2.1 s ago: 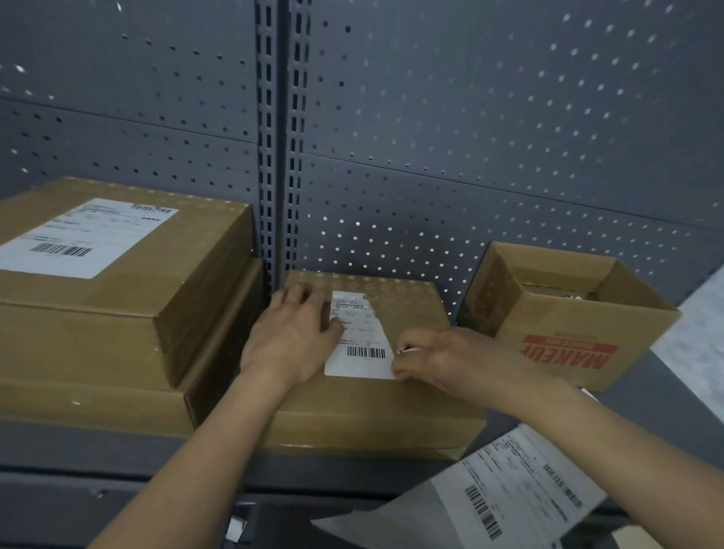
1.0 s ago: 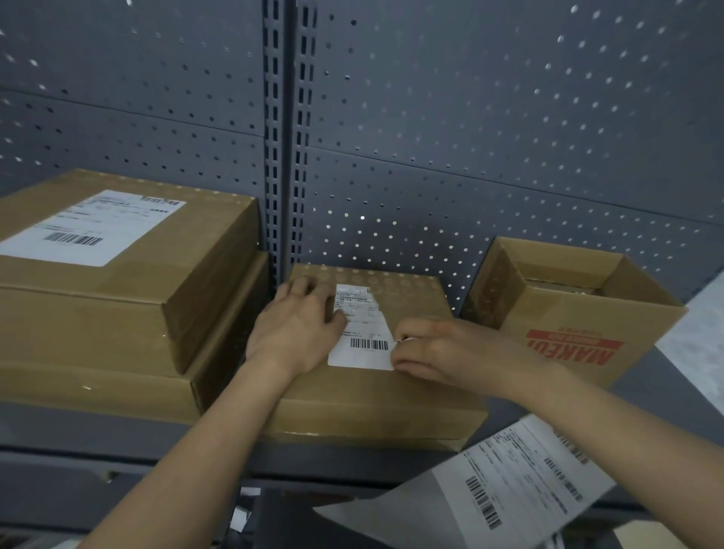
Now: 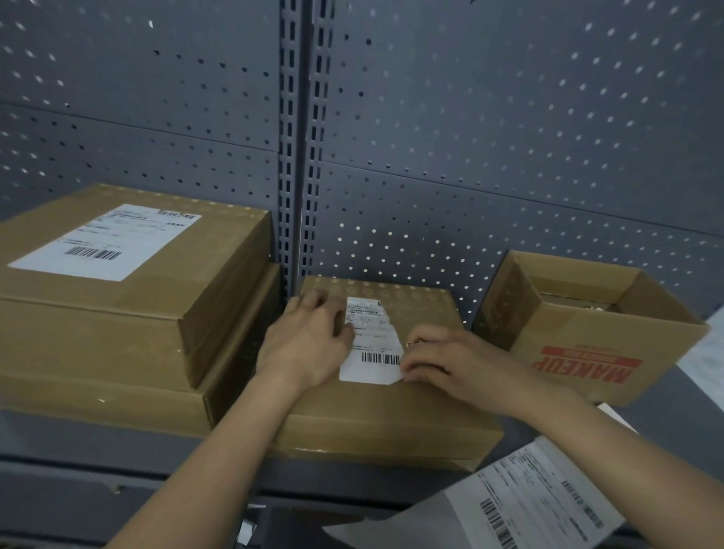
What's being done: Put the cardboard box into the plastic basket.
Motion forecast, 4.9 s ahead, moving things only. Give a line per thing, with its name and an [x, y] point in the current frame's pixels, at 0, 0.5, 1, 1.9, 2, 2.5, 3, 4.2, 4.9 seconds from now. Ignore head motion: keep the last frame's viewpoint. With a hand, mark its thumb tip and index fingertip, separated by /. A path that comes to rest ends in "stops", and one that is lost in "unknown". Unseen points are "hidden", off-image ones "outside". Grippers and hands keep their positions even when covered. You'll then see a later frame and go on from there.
torn white shipping label: [371, 342] [366, 339] [367, 339] [362, 338] [361, 337] [365, 336] [358, 334] [376, 300] [385, 302]
left hand: [352, 319]/[347, 295] [352, 318]/[348, 295] [343, 320]/[349, 288] [331, 323]/[322, 295] stops
right hand: [402, 373]/[395, 373] [387, 351]/[382, 349] [400, 360]/[387, 351] [385, 335]/[381, 338] [381, 328]/[376, 333] [389, 337]/[367, 325] [368, 344]/[362, 347] [393, 282]/[400, 302] [416, 278]/[397, 277]

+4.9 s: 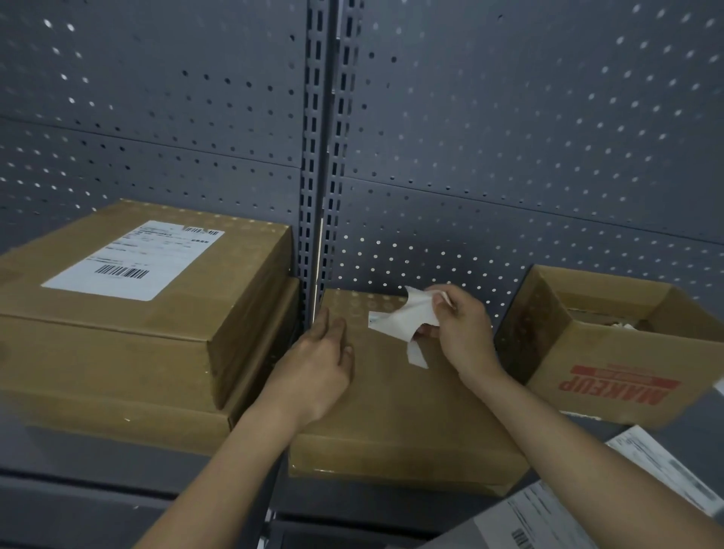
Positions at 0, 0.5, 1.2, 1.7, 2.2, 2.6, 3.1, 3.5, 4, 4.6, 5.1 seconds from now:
torn white shipping label: [407, 318] [405, 321] [396, 328] [393, 322] [408, 309] [437, 284] [460, 321] [438, 324] [427, 334] [429, 330] [419, 338]
left hand: [351, 339]/[344, 308] [353, 337]/[344, 306] [354, 337]/[344, 306] [356, 337]/[343, 305] [356, 337]/[342, 305] [354, 339]/[342, 307] [355, 339]/[347, 313] [372, 334]/[369, 312] stops
right hand: [439, 294]/[419, 293] [420, 291]/[412, 310] [399, 302]/[396, 322] [399, 308]/[387, 305] [426, 292]/[414, 303] [460, 276]/[443, 277] [458, 297]/[438, 300] [420, 326]/[418, 309] [417, 336]/[417, 331] [417, 332]/[417, 328] [422, 341]/[411, 335]

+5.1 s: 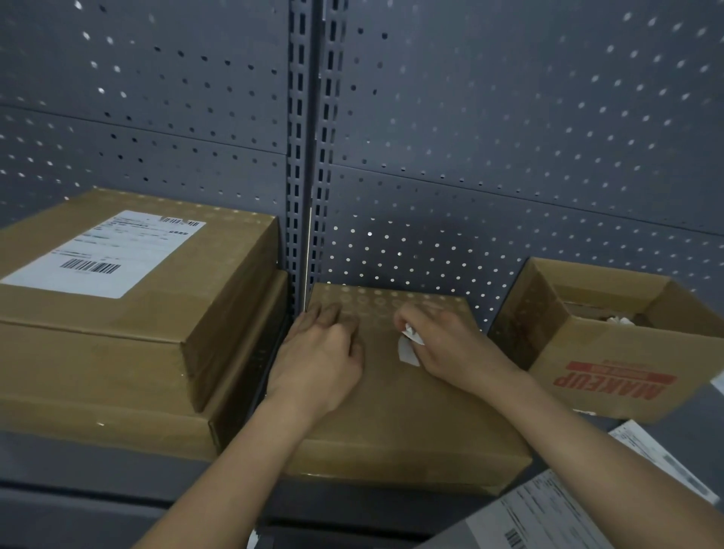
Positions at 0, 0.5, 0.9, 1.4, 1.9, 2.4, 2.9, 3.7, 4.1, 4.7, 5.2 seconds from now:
torn white shipping label: [412, 334] [412, 334] [422, 330] [422, 331] [418, 324] [432, 326] [424, 337] [454, 346] [435, 350] [426, 352] [434, 354]
right hand: [414, 337]/[403, 331] [414, 338]/[403, 331] [417, 334]/[411, 330] [416, 334]/[409, 330] [399, 328]/[395, 321] [409, 326]/[404, 326] [404, 338]/[393, 338] [422, 362]/[419, 348] [415, 355]/[411, 359] [417, 352]/[424, 365] [419, 353]/[418, 363]

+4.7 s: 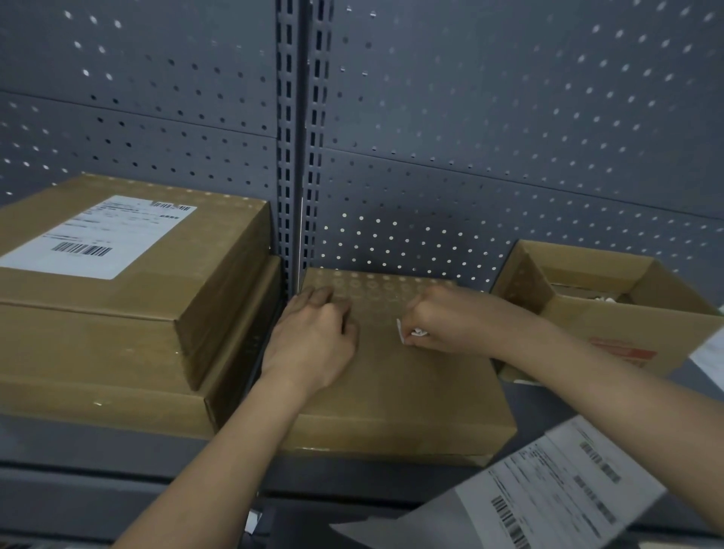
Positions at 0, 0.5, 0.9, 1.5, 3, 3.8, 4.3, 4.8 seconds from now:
torn white shipping label: [417, 332] [424, 334] [418, 334] [424, 324] [451, 311] [593, 304] [678, 271] [646, 294]
intact white shipping label: [552, 489] [552, 489] [552, 489] [552, 489] [552, 489] [552, 489] [552, 489] outside
label backing paper strip: [515, 497] [515, 497] [515, 497] [515, 497] [515, 497] [515, 497] [515, 497] [541, 515]
left hand: [352, 314]/[350, 293] [352, 313]/[350, 294] [352, 313]/[350, 297] [352, 313]/[350, 294] [353, 313]/[351, 295] [357, 318]/[357, 322] [538, 408]/[532, 411] [574, 482]/[549, 459]
right hand: [409, 332]/[416, 345] [410, 333]/[409, 342] [407, 330]/[401, 332] [403, 327]/[399, 333] [451, 291]/[446, 311] [601, 288]/[587, 285] [694, 254]/[694, 249] [642, 287]/[649, 297]

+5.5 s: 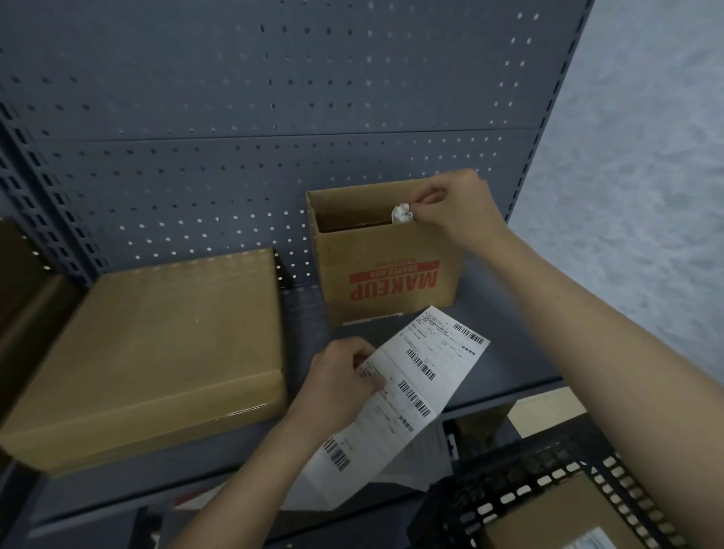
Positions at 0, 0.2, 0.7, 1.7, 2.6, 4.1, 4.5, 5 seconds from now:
intact white shipping label: [371, 430] [384, 418] [399, 404] [431, 378] [466, 375] [421, 374] [424, 361] [427, 329]
label backing paper strip: [379, 421] [385, 415] [395, 408] [409, 410] [439, 416] [396, 401] [391, 410] [388, 410]
left hand: [383, 375]/[385, 364] [393, 366]/[394, 355] [403, 354]/[401, 340] [417, 328]/[414, 317] [422, 312]/[441, 313] [402, 310]/[409, 324] [398, 336]/[395, 350] unknown
right hand: [416, 206]/[412, 205] [405, 204]/[408, 201] [399, 192]/[401, 206] [410, 203]/[415, 207] [429, 304]/[424, 302] [447, 333]/[444, 335] [436, 304]/[433, 304] [443, 273]/[440, 268]

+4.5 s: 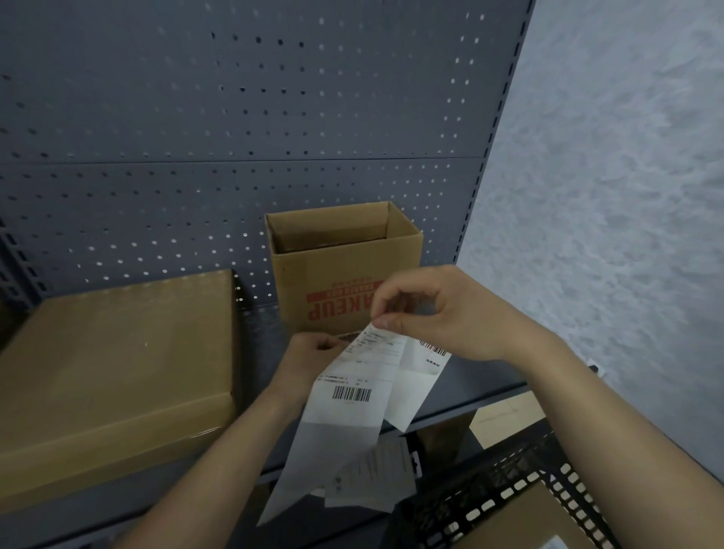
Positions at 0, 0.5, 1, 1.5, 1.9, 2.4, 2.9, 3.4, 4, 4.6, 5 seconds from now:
intact white shipping label: [364, 376] [363, 346] [383, 356] [382, 354] [380, 364] [362, 319] [382, 290] [362, 311] [253, 317] [100, 339] [65, 310]
label backing paper strip: [345, 428] [341, 428] [337, 429] [332, 435] [329, 441] [337, 420] [317, 419] [365, 425] [349, 411] stops
right hand: [379, 321]/[376, 321] [383, 292]/[378, 287] [389, 291]/[384, 287] [384, 284]/[381, 280] [382, 289]/[379, 285] [382, 263]/[380, 258] [405, 212]/[405, 207] [380, 232]/[381, 224] [262, 227]/[253, 217] [86, 247]/[67, 228] [109, 252]/[111, 236]

